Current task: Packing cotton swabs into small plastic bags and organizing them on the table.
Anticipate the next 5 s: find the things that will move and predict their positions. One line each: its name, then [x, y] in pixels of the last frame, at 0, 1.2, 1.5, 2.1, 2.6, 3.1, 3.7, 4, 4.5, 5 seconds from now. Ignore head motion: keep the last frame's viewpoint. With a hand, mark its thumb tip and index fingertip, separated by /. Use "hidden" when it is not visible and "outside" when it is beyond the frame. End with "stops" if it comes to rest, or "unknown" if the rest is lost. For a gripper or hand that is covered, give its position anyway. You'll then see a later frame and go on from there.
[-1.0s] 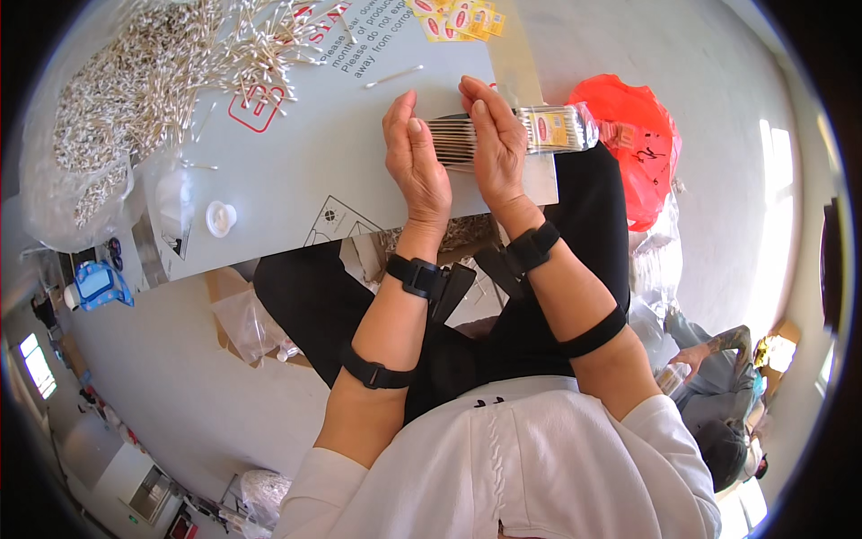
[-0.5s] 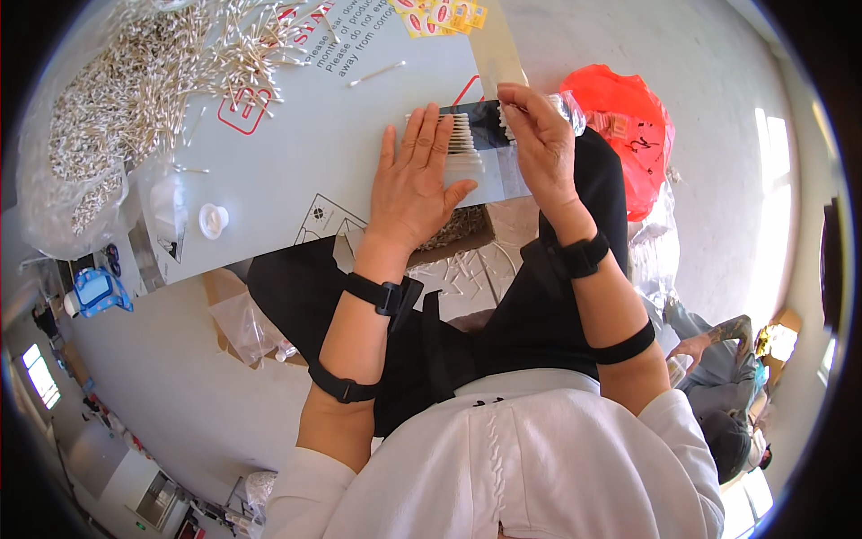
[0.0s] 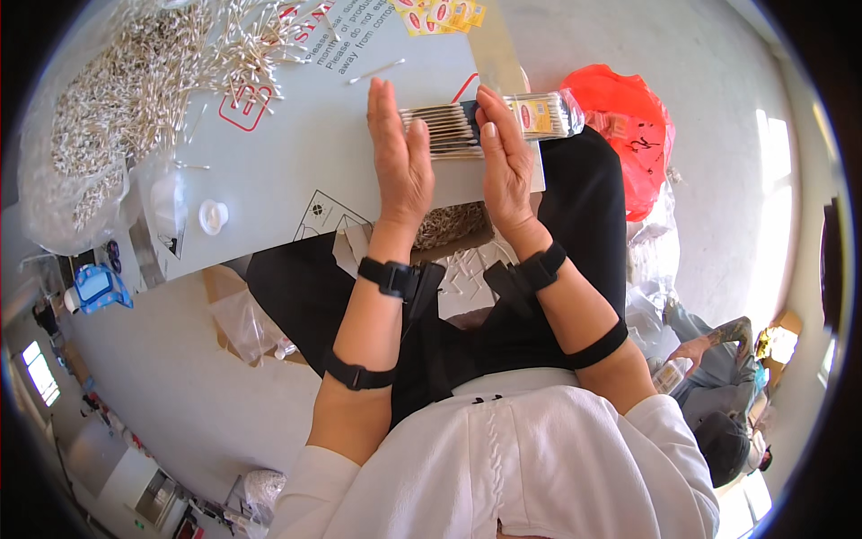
bundle of cotton swabs: [440, 131] [453, 130] [461, 127] [486, 125] [486, 124] [487, 122] [486, 120] [482, 117] [479, 121] [488, 121]
left hand: [433, 124]/[397, 84] [472, 165]/[446, 105] [478, 165]/[459, 107] [484, 158]/[480, 102] unknown
right hand: [484, 124]/[479, 96] [515, 112]/[520, 70] [520, 116]/[515, 81] [519, 115]/[511, 83] [519, 116]/[511, 85] [519, 115]/[508, 86] [519, 115]/[508, 87] [517, 116]/[518, 83] [534, 97]/[526, 85] [529, 100]/[526, 83]

